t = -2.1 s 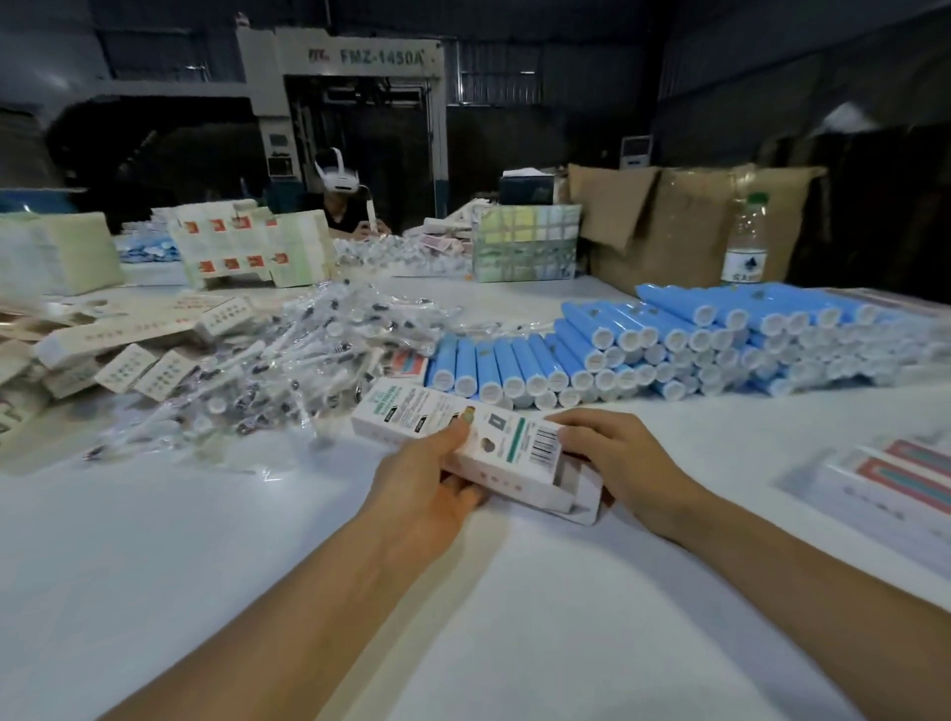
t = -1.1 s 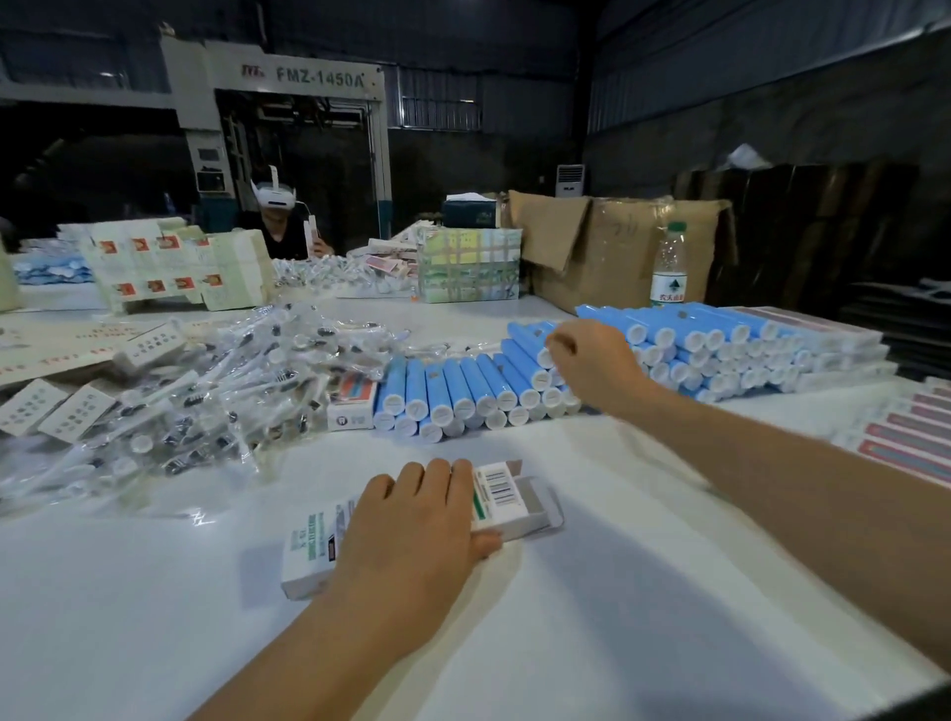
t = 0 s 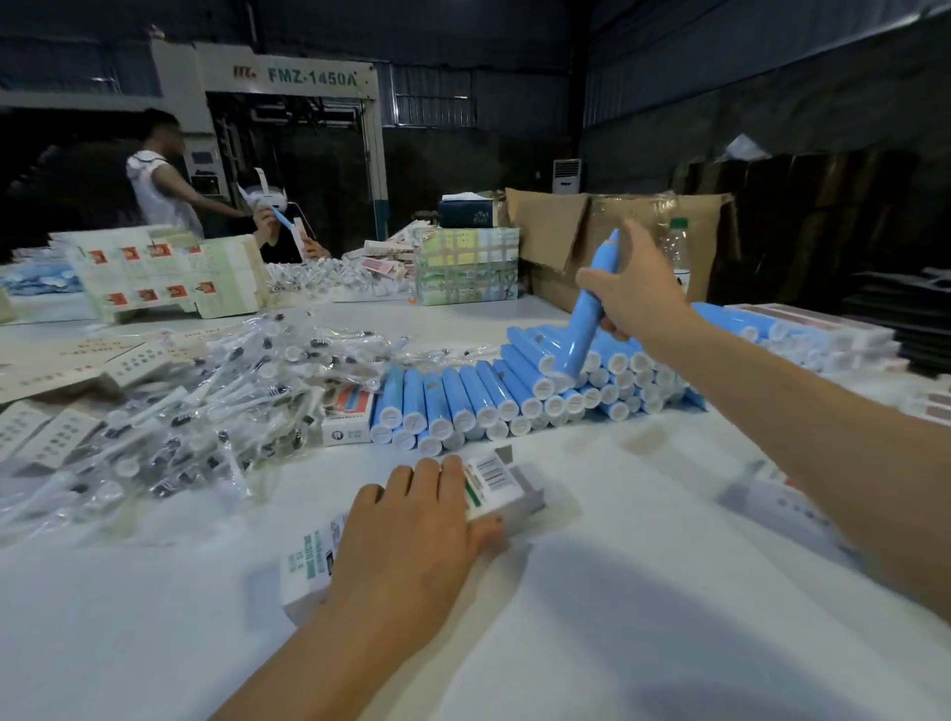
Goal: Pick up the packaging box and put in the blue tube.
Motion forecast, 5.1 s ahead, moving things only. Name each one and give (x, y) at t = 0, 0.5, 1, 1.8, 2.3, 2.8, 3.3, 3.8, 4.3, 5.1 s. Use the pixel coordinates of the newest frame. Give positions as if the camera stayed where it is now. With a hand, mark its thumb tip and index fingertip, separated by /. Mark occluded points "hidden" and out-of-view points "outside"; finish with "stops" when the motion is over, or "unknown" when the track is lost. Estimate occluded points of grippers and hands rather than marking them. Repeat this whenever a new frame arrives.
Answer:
white and pink toothbrush box: (409, 535) (406, 537) (423, 537) (407, 538) (397, 538) (417, 538) (385, 524) (404, 532) stops
blue tube: (590, 305) (562, 453) hidden hidden hidden hidden hidden hidden hidden hidden
plastic-wrapped brush head: hidden hidden hidden (217, 393) (573, 422) hidden hidden hidden hidden hidden
left hand: (503, 508)/(461, 442) (492, 508)/(443, 443) (497, 519)/(447, 462) unknown
right hand: (583, 271)/(615, 223) (574, 414)/(595, 405) (555, 401)/(541, 440) (228, 439)/(210, 388) (563, 415)/(581, 390) (514, 416)/(492, 462) (499, 462)/(486, 470) (497, 465)/(489, 445) (496, 458)/(474, 469) (495, 459)/(485, 468)

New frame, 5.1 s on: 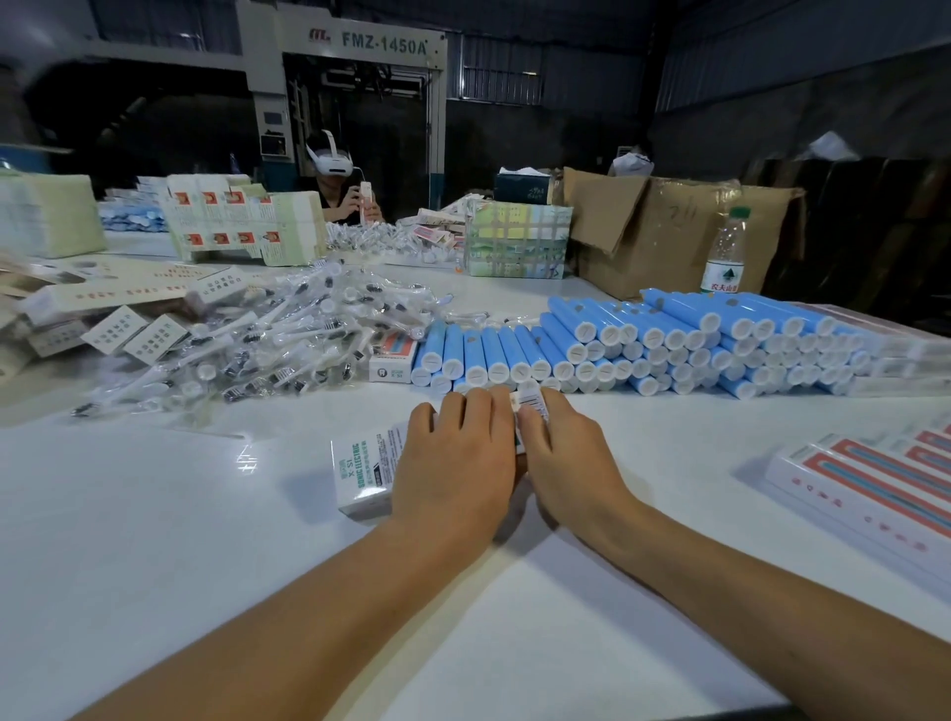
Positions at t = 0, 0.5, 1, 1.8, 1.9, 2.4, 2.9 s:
white and pink toothbrush box: (440, 450) (438, 438) (444, 444) (421, 444) (420, 441) (421, 449) (412, 436)
left hand: (499, 468)/(478, 410) (504, 447)/(462, 391) (539, 447)/(489, 374) (498, 445)/(453, 381) (487, 465)/(448, 400) (507, 435)/(462, 368) (505, 400)/(458, 342)
right hand: (524, 398)/(514, 408) (530, 394)/(506, 385) (543, 403)/(524, 370) (533, 412)/(528, 420) (530, 423)/(533, 431) (530, 416)/(523, 423) (525, 396)/(509, 387)

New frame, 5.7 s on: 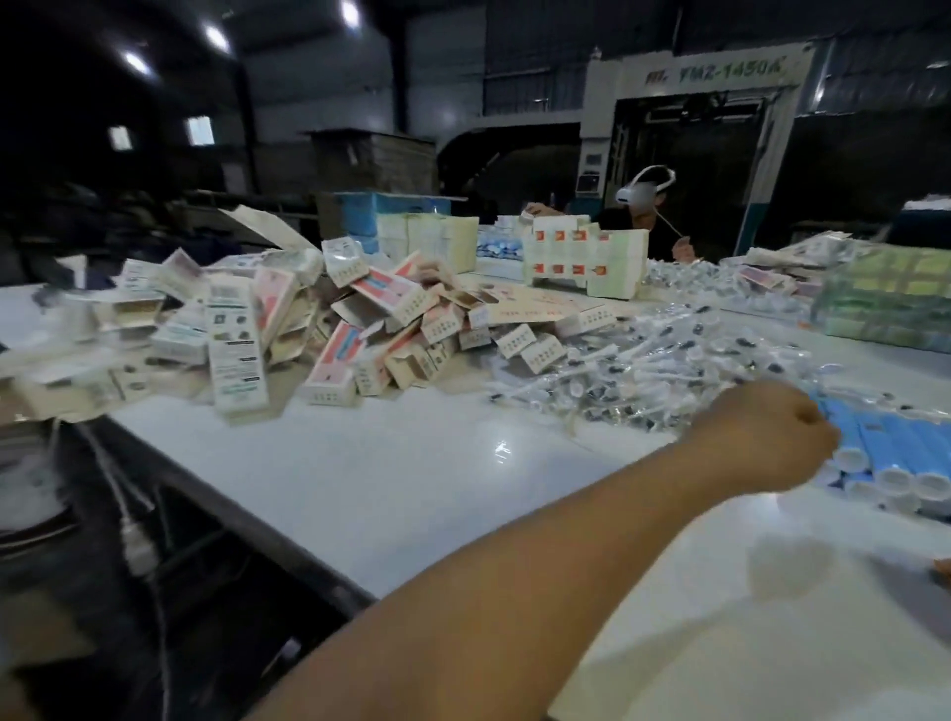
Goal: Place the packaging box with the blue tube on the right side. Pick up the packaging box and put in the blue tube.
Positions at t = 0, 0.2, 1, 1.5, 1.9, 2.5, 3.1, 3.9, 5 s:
white and pink toothbrush box: (235, 345) (235, 345) (520, 417) (908, 515) (893, 557) (855, 545) (813, 566) (829, 541) (818, 553)

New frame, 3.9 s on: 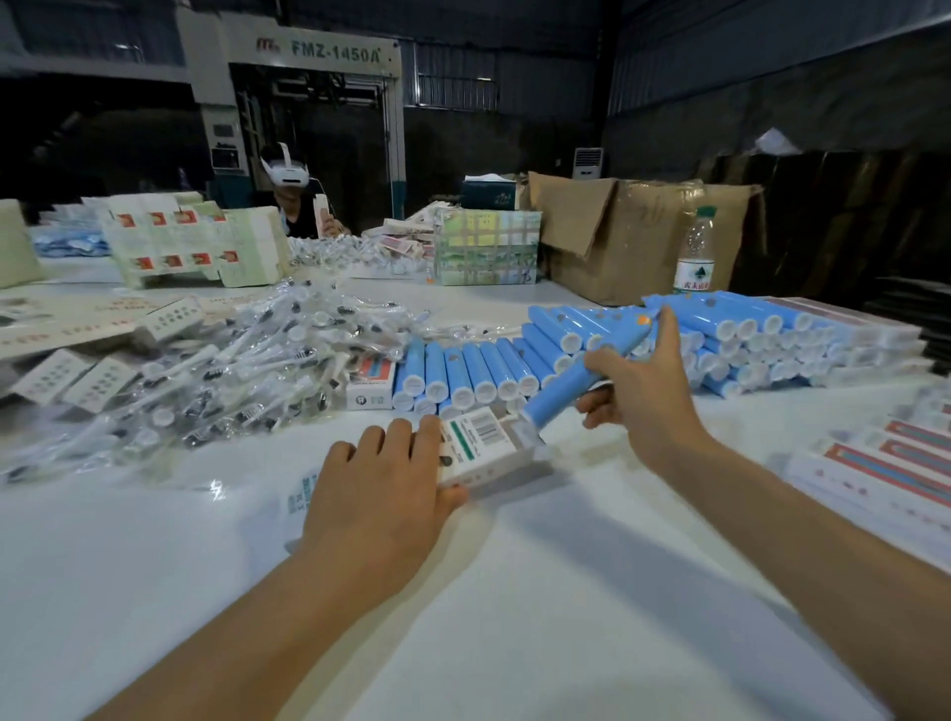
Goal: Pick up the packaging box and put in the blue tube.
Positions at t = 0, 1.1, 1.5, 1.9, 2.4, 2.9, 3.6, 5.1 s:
plastic-wrapped brush head: hidden hidden hidden hidden (579, 374) (563, 405) hidden hidden
left hand: (470, 468)/(439, 399) (457, 489)/(425, 428) unknown
right hand: (586, 356)/(660, 298) (384, 377)/(377, 387) unknown

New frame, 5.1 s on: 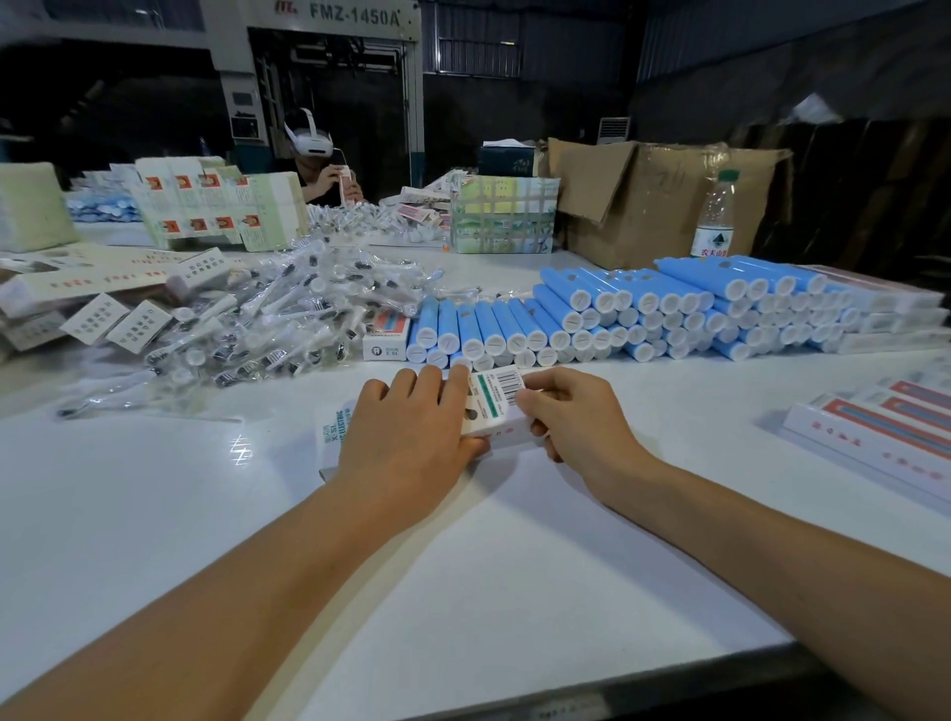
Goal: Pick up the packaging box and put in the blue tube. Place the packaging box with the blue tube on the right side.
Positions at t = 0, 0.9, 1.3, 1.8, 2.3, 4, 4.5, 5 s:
white and pink toothbrush box: (431, 421) (440, 414) (437, 411) (436, 415) (423, 414) (539, 345) (884, 455) (884, 455)
left hand: (489, 418)/(460, 344) (503, 407)/(465, 334) (496, 412)/(460, 336) (484, 435)/(447, 366) (485, 416)/(451, 335) (425, 377)/(438, 375) unknown
right hand: (519, 394)/(510, 390) (529, 374)/(511, 374) (536, 353)/(502, 363) (531, 372)/(508, 359) (518, 383)/(501, 378) (572, 364)/(558, 315) (940, 480)/(921, 447) (540, 365)/(533, 378)

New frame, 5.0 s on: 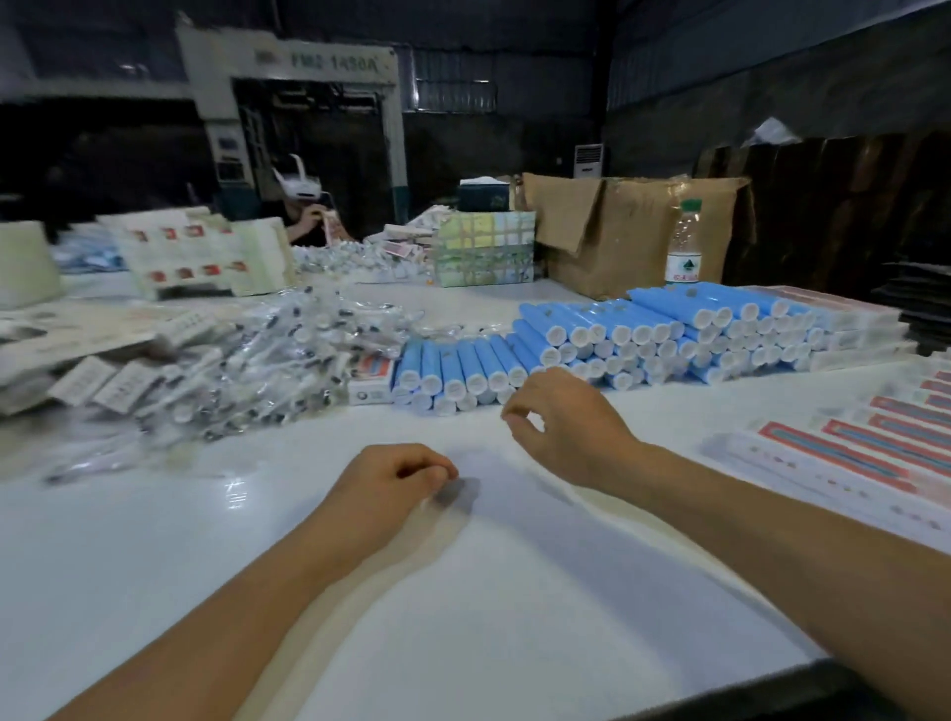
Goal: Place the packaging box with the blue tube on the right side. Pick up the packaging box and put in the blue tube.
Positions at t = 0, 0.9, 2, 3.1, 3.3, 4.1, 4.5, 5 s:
white and pink toothbrush box: hidden outside hidden (438, 419) (417, 455) (417, 469) stops

